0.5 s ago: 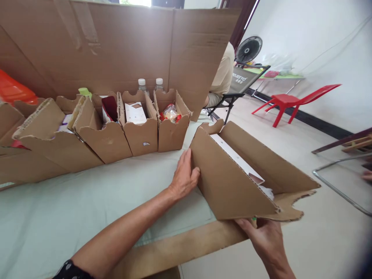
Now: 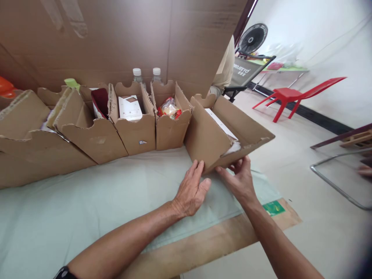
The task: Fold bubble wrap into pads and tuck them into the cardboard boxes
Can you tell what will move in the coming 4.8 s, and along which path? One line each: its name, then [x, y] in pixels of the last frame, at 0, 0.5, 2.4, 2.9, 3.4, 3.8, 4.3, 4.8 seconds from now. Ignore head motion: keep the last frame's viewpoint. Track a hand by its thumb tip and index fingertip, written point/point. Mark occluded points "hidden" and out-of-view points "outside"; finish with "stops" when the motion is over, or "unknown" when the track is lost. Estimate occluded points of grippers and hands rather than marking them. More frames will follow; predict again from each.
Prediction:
cardboard box with white and brown carton: [224, 133] [202, 109] hidden hidden hidden [155, 133] stops
left hand: [210, 180]/[203, 163] [208, 185]/[207, 169] [19, 226]/[17, 205] outside outside [86, 255]/[97, 244] [52, 258]/[76, 243] outside/[76, 253]
right hand: [216, 165]/[232, 150] [201, 137]/[209, 127] unknown

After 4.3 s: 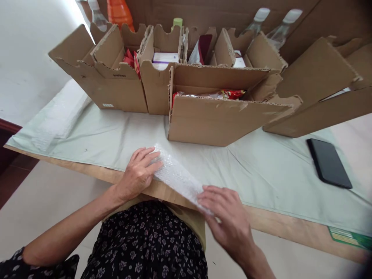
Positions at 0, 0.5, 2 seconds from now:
bubble wrap sheet: [179, 179] [174, 174] [164, 170]
left hand: [149, 166]/[163, 166] [148, 181]/[170, 171] [156, 182]/[161, 175]
right hand: [202, 203]/[195, 204] [170, 208]/[161, 207] [180, 187]/[179, 179]

